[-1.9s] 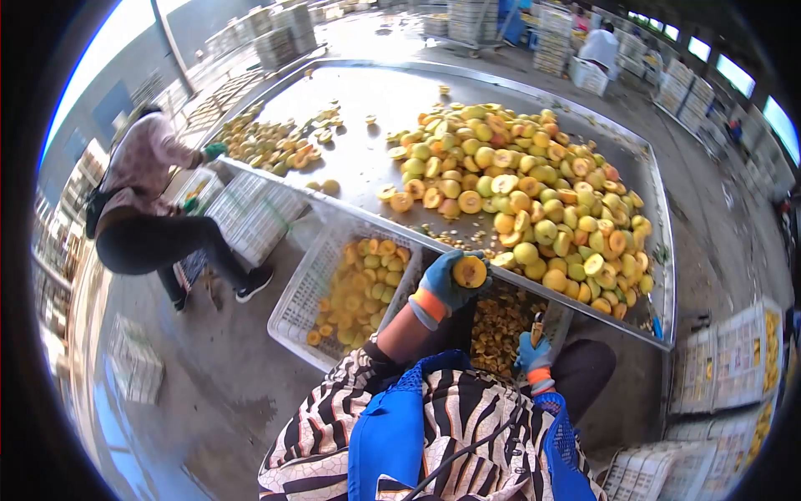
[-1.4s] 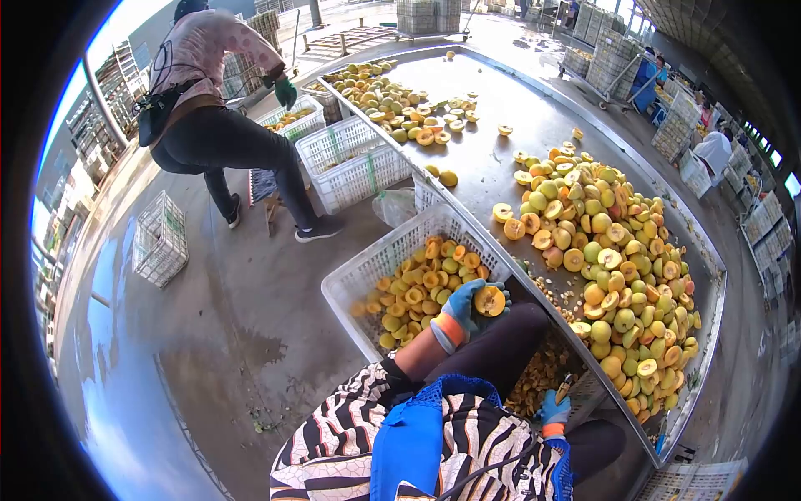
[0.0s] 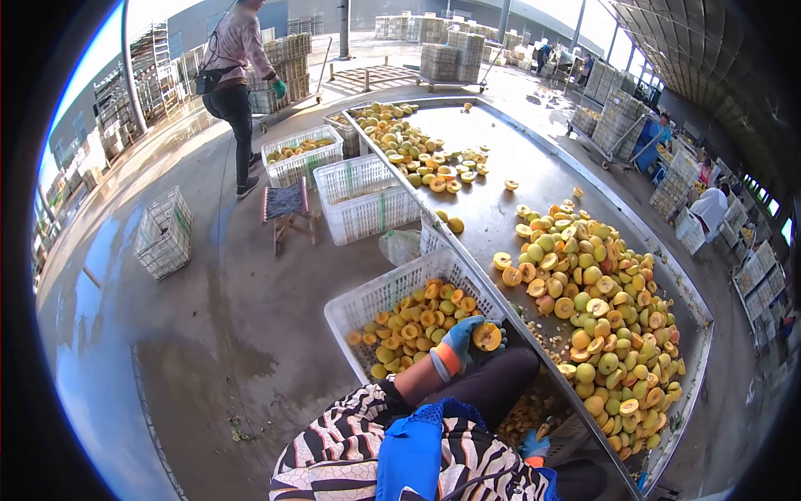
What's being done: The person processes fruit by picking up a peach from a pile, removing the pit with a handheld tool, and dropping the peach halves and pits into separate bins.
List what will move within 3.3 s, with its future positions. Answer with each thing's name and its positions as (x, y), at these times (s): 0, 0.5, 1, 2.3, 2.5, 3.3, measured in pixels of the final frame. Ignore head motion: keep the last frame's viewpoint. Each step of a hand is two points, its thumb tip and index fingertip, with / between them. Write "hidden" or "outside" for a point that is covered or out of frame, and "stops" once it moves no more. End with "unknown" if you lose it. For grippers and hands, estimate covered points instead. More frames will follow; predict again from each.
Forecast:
wooden-handled pitting tool: (544, 430) (543, 431) (561, 427) (583, 395) (579, 399) (555, 424)
yellow peach half: (487, 336) (484, 336) (504, 340) (586, 373) (584, 382) (575, 411)
left hand: (482, 318)/(499, 324) (479, 318)/(497, 324) (502, 321)/(517, 330) (584, 382)/(601, 359) (583, 388)/(602, 367) (593, 389)/(587, 408)
right hand: (531, 429)/(532, 435) (531, 430)/(532, 437) (548, 427)/(546, 434) (577, 402)/(586, 396) (572, 406)/(582, 403) (548, 426)/(555, 421)

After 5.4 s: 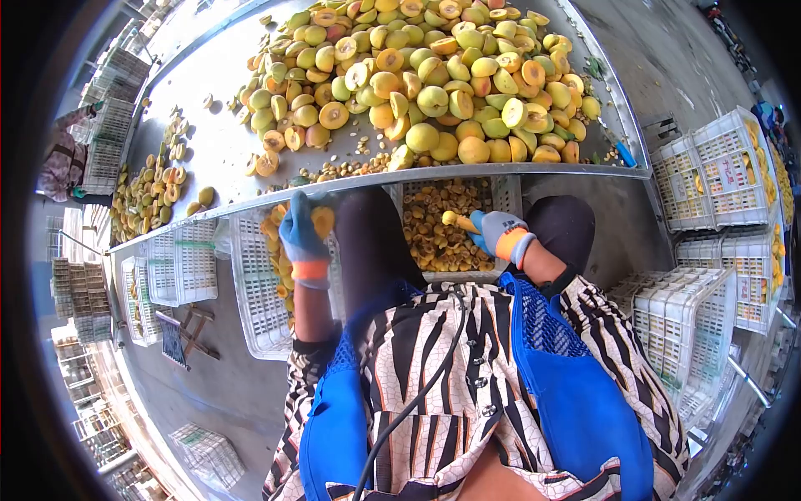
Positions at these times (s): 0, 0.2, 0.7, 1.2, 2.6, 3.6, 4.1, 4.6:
wooden-handled pitting tool: (461, 222) (455, 214) (458, 203) (461, 192) (466, 217) (455, 202) (462, 207) (457, 196)
yellow peach half: (333, 115) (333, 115) (344, 127) (360, 142) (460, 197) (445, 184) (457, 195) (453, 184)
left hand: (309, 195)/(320, 193) (292, 181)/(286, 172) (329, 122)/(325, 111) (344, 128)/(364, 125) (453, 186)/(448, 148) (430, 157)/(448, 154) (460, 166)/(467, 167) (451, 151)/(459, 154)
right hand: (466, 236)/(474, 229) (458, 228)/(467, 220) (461, 236)/(467, 227) (453, 204)/(463, 198) (454, 229)/(451, 216) (441, 222)/(441, 209) (445, 225)/(446, 220) (442, 218)/(438, 222)

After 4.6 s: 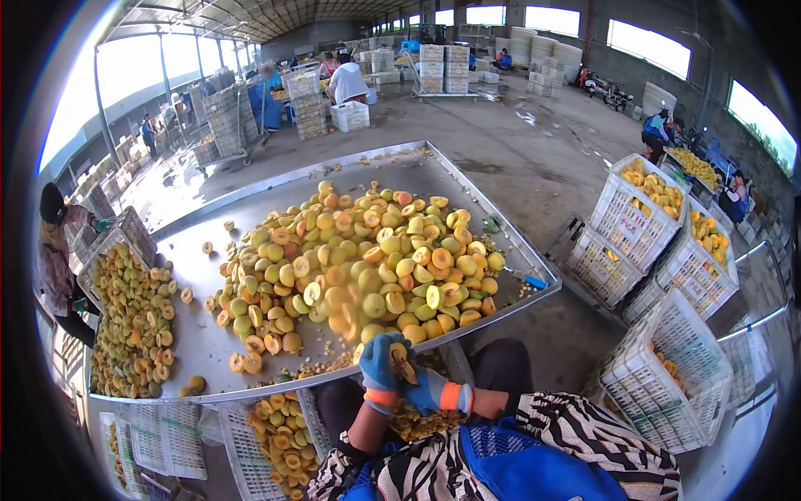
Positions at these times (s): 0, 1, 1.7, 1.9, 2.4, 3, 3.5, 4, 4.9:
wooden-handled pitting tool: (405, 368) (395, 363) (402, 368) (399, 369) (405, 378) (396, 367) (408, 371) (402, 380) (414, 385)
yellow peach half: (398, 359) (382, 354) (387, 360) (383, 367) (397, 366) (383, 361) (369, 365) (388, 374) (405, 374)
left hand: (391, 339)/(397, 339) (364, 335)/(377, 331) (371, 341)/(384, 339) (370, 348)/(382, 344) (386, 346)/(399, 351) (380, 356)/(380, 337) (367, 356)/(367, 346) (370, 355)/(390, 351) (390, 347)/(405, 355)
right hand: (399, 385)/(398, 390) (396, 376)/(396, 366) (403, 382)/(404, 373) (402, 381)/(402, 368) (398, 400)/(395, 393) (390, 388)/(391, 388) (405, 382)/(410, 378) (407, 390)/(411, 379) (408, 406)/(414, 410)

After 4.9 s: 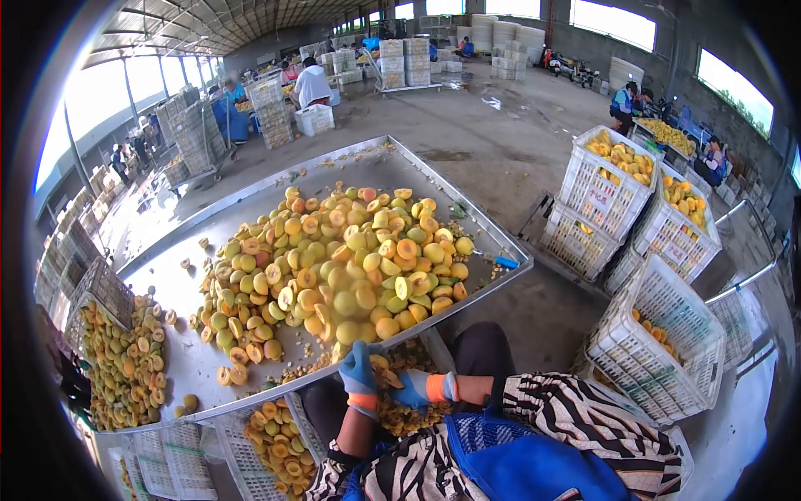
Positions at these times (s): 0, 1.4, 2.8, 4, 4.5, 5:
wooden-handled pitting tool: (389, 377) (430, 372) (406, 379) (394, 384) (406, 390) (399, 370)
yellow peach half: (378, 367) (431, 357) (414, 364) (351, 366) hidden hidden
red-blushed peach half: (273, 349) (273, 349) (273, 349) (273, 349) (273, 349) (294, 350)
left hand: (360, 342)/(377, 349) (427, 333)/(435, 345) (405, 341)/(413, 354) (329, 349)/(339, 348) (226, 413)/(224, 409) (280, 344)/(270, 336)
right hand: (385, 399)/(392, 402) (427, 395)/(431, 398) (405, 402)/(405, 403) (396, 392)/(399, 383) (408, 398)/(401, 393) (419, 400)/(415, 391)

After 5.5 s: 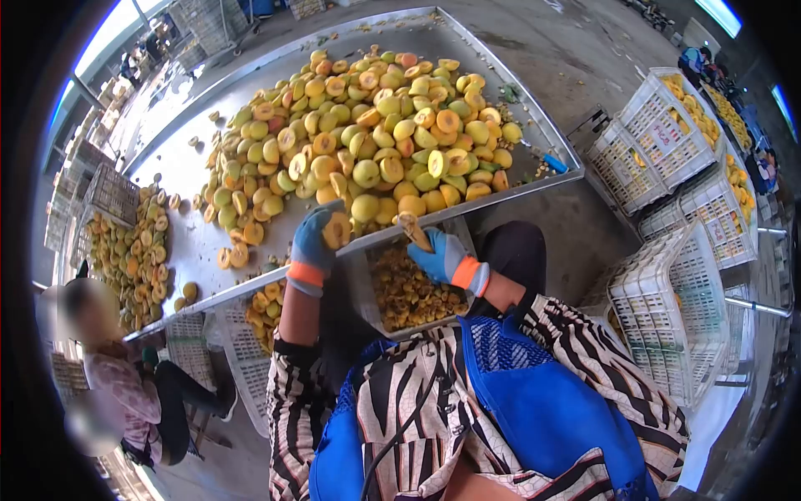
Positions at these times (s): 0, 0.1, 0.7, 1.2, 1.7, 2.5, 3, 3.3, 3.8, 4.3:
wooden-handled pitting tool: (414, 232) (413, 235) (407, 262) (407, 275) (380, 224) outside (195, 493) (335, 217) (363, 278) (379, 283)
red-blushed peach half: (335, 230) (363, 242) (388, 276) (388, 287) (370, 282) hidden hidden (322, 270) (343, 273) (358, 278)
left hand: (343, 228)/(336, 213) (367, 240)/(366, 211) (392, 265)/(391, 242) (390, 261)/(400, 255) (366, 279)/(363, 255) (381, 277)/(377, 259) (366, 281)/(358, 259) (289, 259)/(320, 243) (306, 259)/(337, 243) (317, 258)/(358, 254)
right hand: (410, 251)/(417, 247) (406, 253)/(411, 248) (398, 281)/(401, 275) (400, 300)/(403, 304) (377, 240)/(386, 214) (306, 449)/(267, 444) (296, 461)/(257, 462) (339, 239)/(343, 228) (371, 289)/(372, 274) (387, 296)/(391, 281)

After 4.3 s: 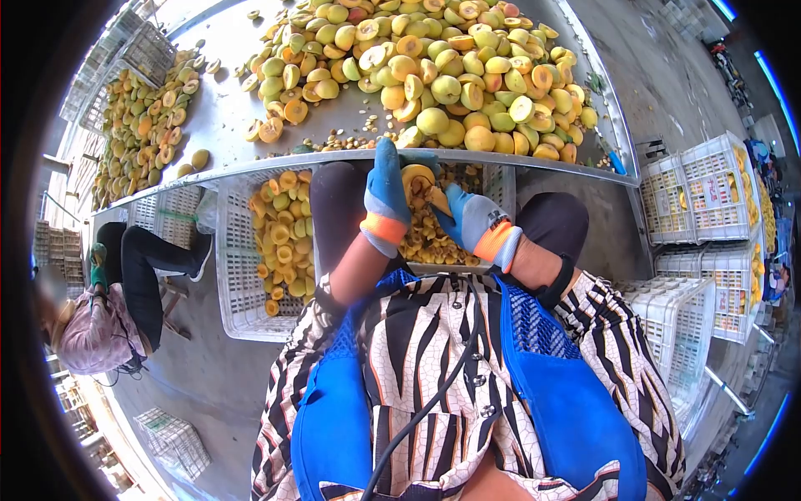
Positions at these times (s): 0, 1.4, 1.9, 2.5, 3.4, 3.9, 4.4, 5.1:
wooden-handled pitting tool: (436, 198) (448, 208) (452, 207) (453, 214) (471, 215) (480, 191) (458, 209) (474, 177)
red-blushed peach half: (417, 184) (440, 185) (447, 184) (451, 191) (469, 195) (431, 167) hidden hidden
orange-yellow peach half: (270, 130) (270, 130) (270, 130) (270, 130) (270, 130) (270, 130) (270, 130) (322, 113)
left hand: (385, 144)/(426, 158) (432, 149)/(452, 160) (432, 144)/(464, 169) (444, 163)/(472, 174) (467, 154)/(486, 185) (413, 132)/(432, 135) (244, 142)/(237, 142) (329, 118)/(322, 104)
right hand: (439, 215)/(449, 201) (439, 220)/(440, 213) (442, 229)/(442, 234) (439, 236)/(447, 239) (472, 237)/(480, 242) (476, 207)/(485, 202) (451, 218)/(461, 215) (460, 189)/(457, 201)

